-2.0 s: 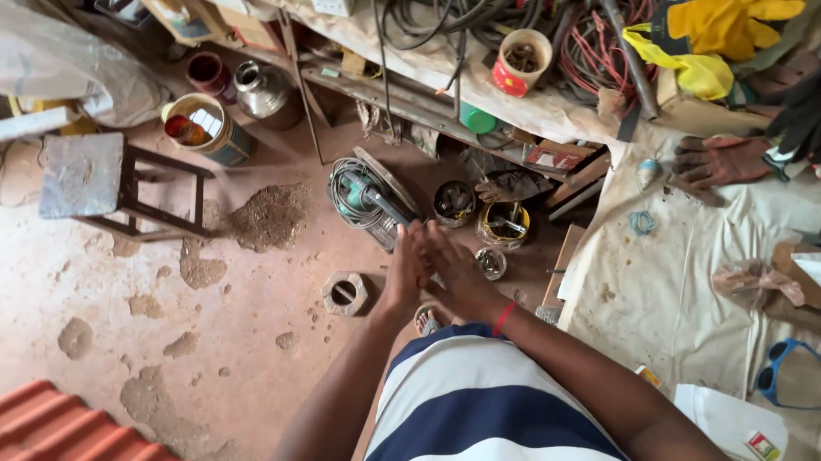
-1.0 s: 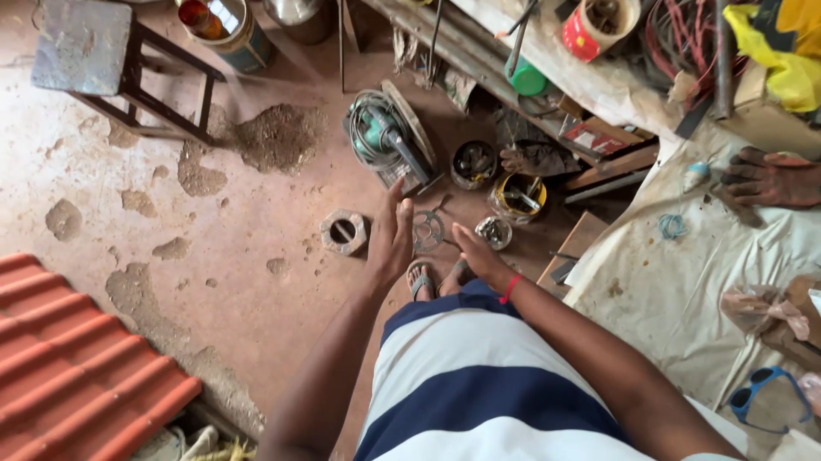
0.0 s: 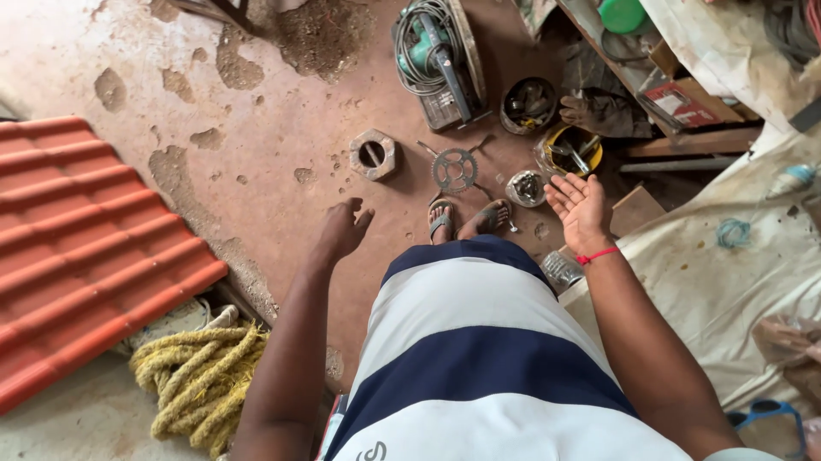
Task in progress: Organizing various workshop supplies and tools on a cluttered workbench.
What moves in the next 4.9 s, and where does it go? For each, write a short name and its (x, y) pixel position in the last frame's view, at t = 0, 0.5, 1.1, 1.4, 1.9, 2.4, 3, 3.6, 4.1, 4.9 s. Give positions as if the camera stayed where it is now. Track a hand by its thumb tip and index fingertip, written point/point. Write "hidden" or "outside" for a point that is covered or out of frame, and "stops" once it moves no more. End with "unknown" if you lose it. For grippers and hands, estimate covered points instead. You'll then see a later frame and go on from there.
left hand: (372, 212)/(360, 203) (332, 205)/(339, 207) (187, 209)/(197, 205) (97, 232)/(107, 226) (69, 216)/(79, 210) outside/(17, 105) outside outside/(31, 15) outside outside
right hand: (593, 176)/(566, 173) (559, 131)/(523, 141) (344, 161)/(347, 161) (222, 171)/(229, 175) (149, 131)/(157, 141) (101, 37)/(124, 57) (194, 58)/(204, 46) outside (136, 47)/(169, 35) outside

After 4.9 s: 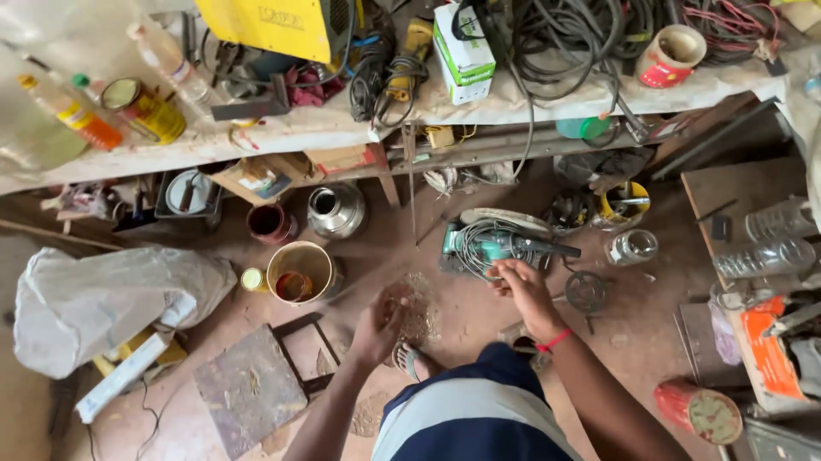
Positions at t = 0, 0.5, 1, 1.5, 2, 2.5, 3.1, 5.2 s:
black safety glasses: (466, 22) (466, 22) (466, 22) (468, 21) (487, 25) (439, 62) (403, 74) (325, 106)
large brown grinding disc: hidden hidden hidden outside outside outside outside (392, 77)
left hand: (408, 300)/(408, 287) (420, 207)/(421, 200) (408, 157)/(411, 155) (400, 100)/(411, 97) (437, 103)/(443, 106) (420, 49)/(450, 60) (385, 51)/(406, 61) (343, 95)/(350, 93)
right hand: (501, 267)/(492, 266) (514, 217)/(505, 218) (475, 78)/(478, 72) (458, 40)/(467, 45) (490, 51)/(497, 46) (451, 83)/(456, 73) outside (460, 122)/(460, 115)

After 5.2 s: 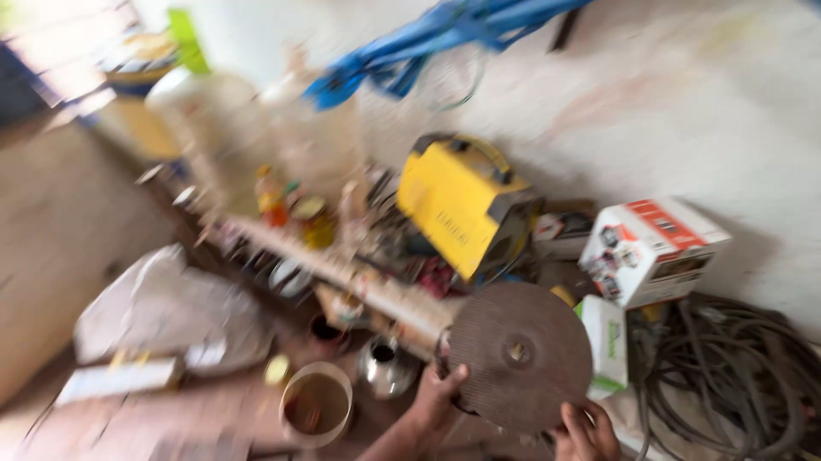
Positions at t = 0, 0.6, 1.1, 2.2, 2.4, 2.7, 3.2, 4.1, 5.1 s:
black safety glasses: (444, 356) outside outside hidden hidden hidden hidden hidden hidden
large brown grinding disc: (518, 355) outside outside hidden hidden hidden hidden hidden hidden
left hand: (466, 367)/(472, 355) outside outside unknown
right hand: (563, 433)/(566, 421) outside unknown

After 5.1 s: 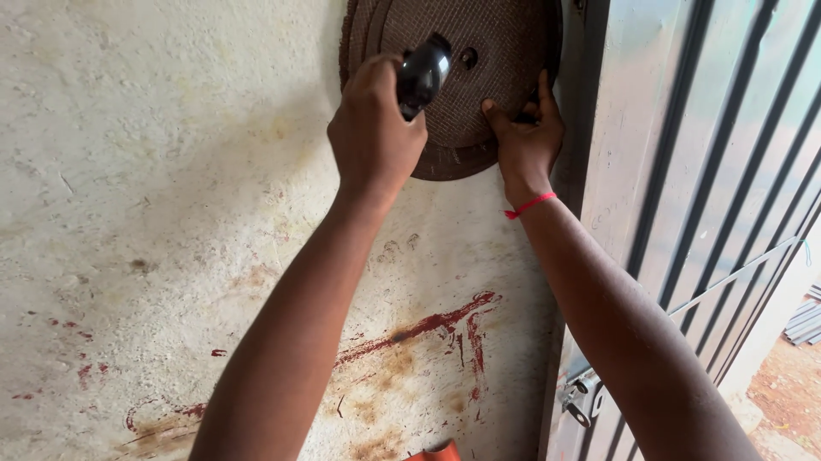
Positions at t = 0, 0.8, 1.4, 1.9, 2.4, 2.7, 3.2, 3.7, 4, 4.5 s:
black safety glasses: (423, 76) (431, 86) (427, 123) (452, 375) outside outside outside hidden hidden outside
large brown grinding disc: (467, 64) (467, 64) (462, 74) (469, 97) (469, 97) (469, 97) hidden hidden hidden hidden
left hand: (411, 97)/(395, 75) (400, 95)/(398, 77) (391, 128)/(394, 113) (464, 393)/(457, 385) outside outside outside unknown
right hand: (486, 107)/(543, 71) (482, 109)/(490, 24) (485, 120)/(490, 52) (528, 388)/(519, 369) outside outside outside unknown

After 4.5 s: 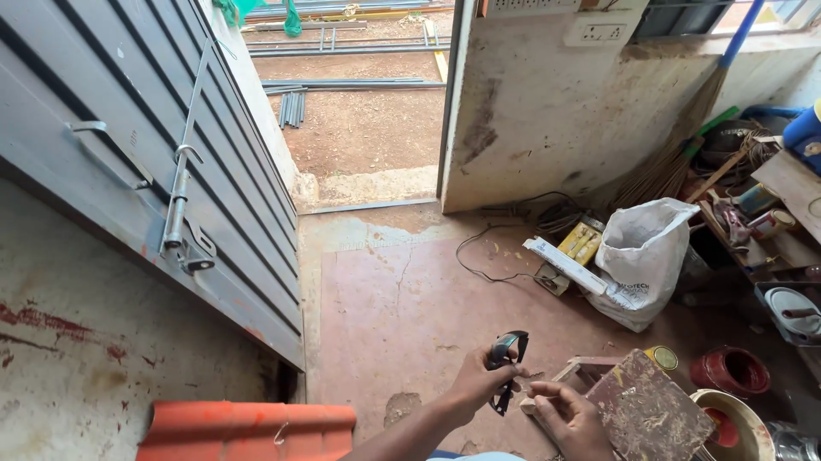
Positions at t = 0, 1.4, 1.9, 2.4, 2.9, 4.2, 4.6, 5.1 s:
black safety glasses: (507, 366) outside outside hidden hidden hidden hidden hidden
left hand: (521, 370)/(517, 360) outside outside unknown
right hand: (544, 402)/(538, 387) outside outside unknown

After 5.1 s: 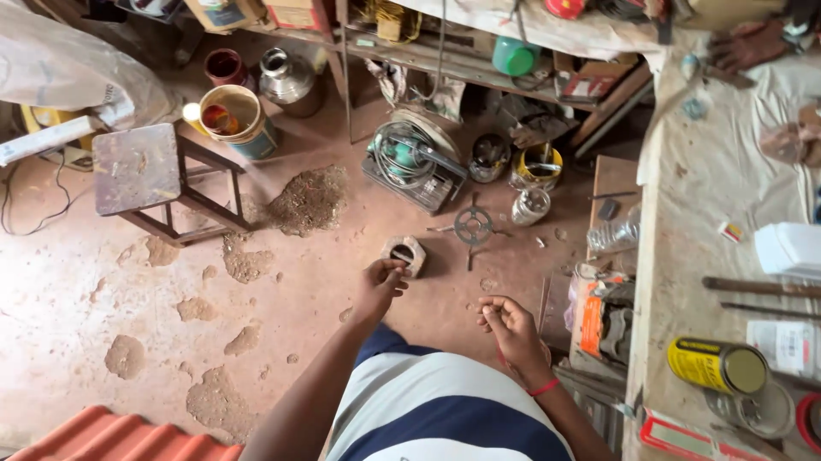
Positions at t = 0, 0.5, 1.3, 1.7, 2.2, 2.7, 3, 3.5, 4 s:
left hand: (399, 269)/(403, 265) (257, 215)/(265, 213) (239, 56)/(245, 58) outside outside outside outside outside outside
right hand: (486, 310)/(480, 302) (348, 206)/(345, 206) (346, 41)/(351, 35) (367, 7)/(369, 5) outside outside outside outside outside

